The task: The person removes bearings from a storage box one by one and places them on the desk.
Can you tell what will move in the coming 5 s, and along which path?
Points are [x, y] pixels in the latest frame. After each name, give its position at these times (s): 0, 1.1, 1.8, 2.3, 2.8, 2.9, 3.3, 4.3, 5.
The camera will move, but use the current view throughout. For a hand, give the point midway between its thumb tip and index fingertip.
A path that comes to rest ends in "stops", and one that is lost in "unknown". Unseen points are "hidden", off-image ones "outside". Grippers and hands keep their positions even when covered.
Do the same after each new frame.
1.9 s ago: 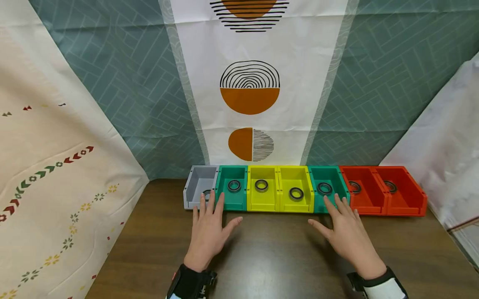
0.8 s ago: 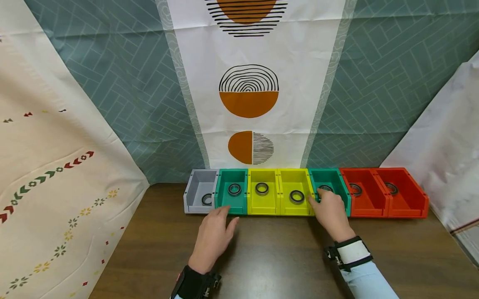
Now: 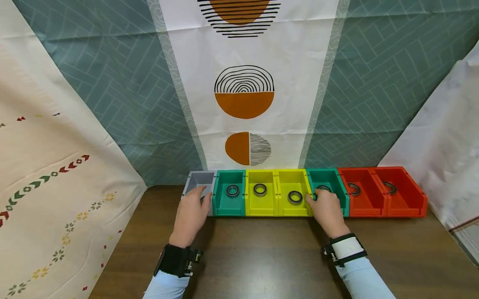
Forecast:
black and silver ring bearing: hidden hidden [206, 197] [206, 196] [205, 196] [205, 196] [206, 197] [202, 197] [222, 222]
left hand: [206, 191] [204, 189] [207, 195] [208, 198] [205, 200] [205, 201] [205, 198] [203, 193] [224, 220]

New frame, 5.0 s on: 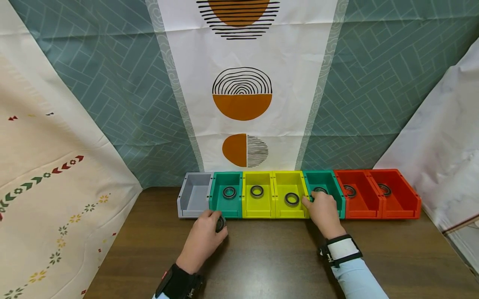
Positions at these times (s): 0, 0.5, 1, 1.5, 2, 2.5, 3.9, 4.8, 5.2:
black and silver ring bearing: [219, 223] [222, 235] [223, 235] [223, 235] [218, 235] stops
left hand: [221, 222] [224, 235] [223, 236] [223, 237] [226, 210] [231, 191] [235, 197] [230, 198] [231, 190]

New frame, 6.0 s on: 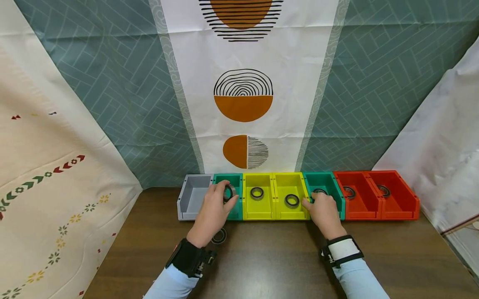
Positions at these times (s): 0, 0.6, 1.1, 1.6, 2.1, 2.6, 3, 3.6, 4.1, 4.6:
black and silver ring bearing: [227, 193] [232, 207] [237, 222] [242, 231] [244, 234] [244, 235] [244, 234] hidden hidden hidden
left hand: [231, 191] [237, 208] [241, 222] [244, 232] [245, 235] [245, 237] [245, 235] [256, 205] [265, 192] [267, 192]

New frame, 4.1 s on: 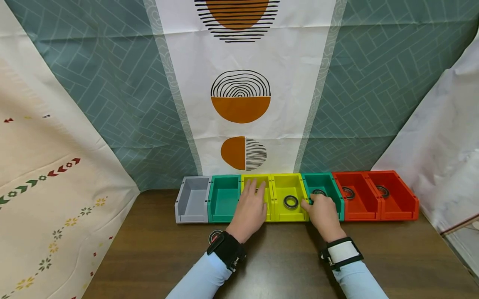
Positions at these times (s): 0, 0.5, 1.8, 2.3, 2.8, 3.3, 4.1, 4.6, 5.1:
black and silver ring bearing: hidden hidden hidden hidden hidden [260, 193] [257, 196] [262, 205] [267, 218]
left hand: [263, 193] [266, 193] [265, 200] [264, 201] [264, 200] [264, 196] [263, 195] [265, 205] [270, 217]

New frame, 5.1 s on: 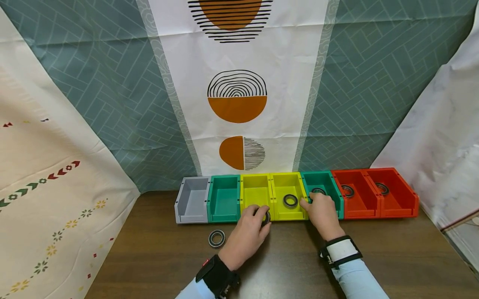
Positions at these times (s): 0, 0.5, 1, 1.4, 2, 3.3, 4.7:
black and silver ring bearing: [265, 217] [266, 226] [267, 229] [267, 230] [265, 233] [261, 237] [261, 237]
left hand: [268, 216] [270, 226] [270, 232] [270, 236] [268, 239] [251, 206] [240, 202]

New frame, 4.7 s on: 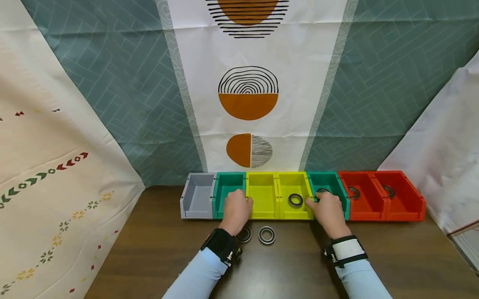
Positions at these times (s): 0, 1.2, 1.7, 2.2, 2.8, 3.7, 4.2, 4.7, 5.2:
black and silver ring bearing: [296, 200] hidden hidden [287, 198] [287, 200] [292, 194] [296, 194] [301, 203] [296, 222]
right hand: [310, 197] [283, 195] [285, 202] [285, 204] [285, 207] [288, 195] [290, 193] [294, 202] [289, 222]

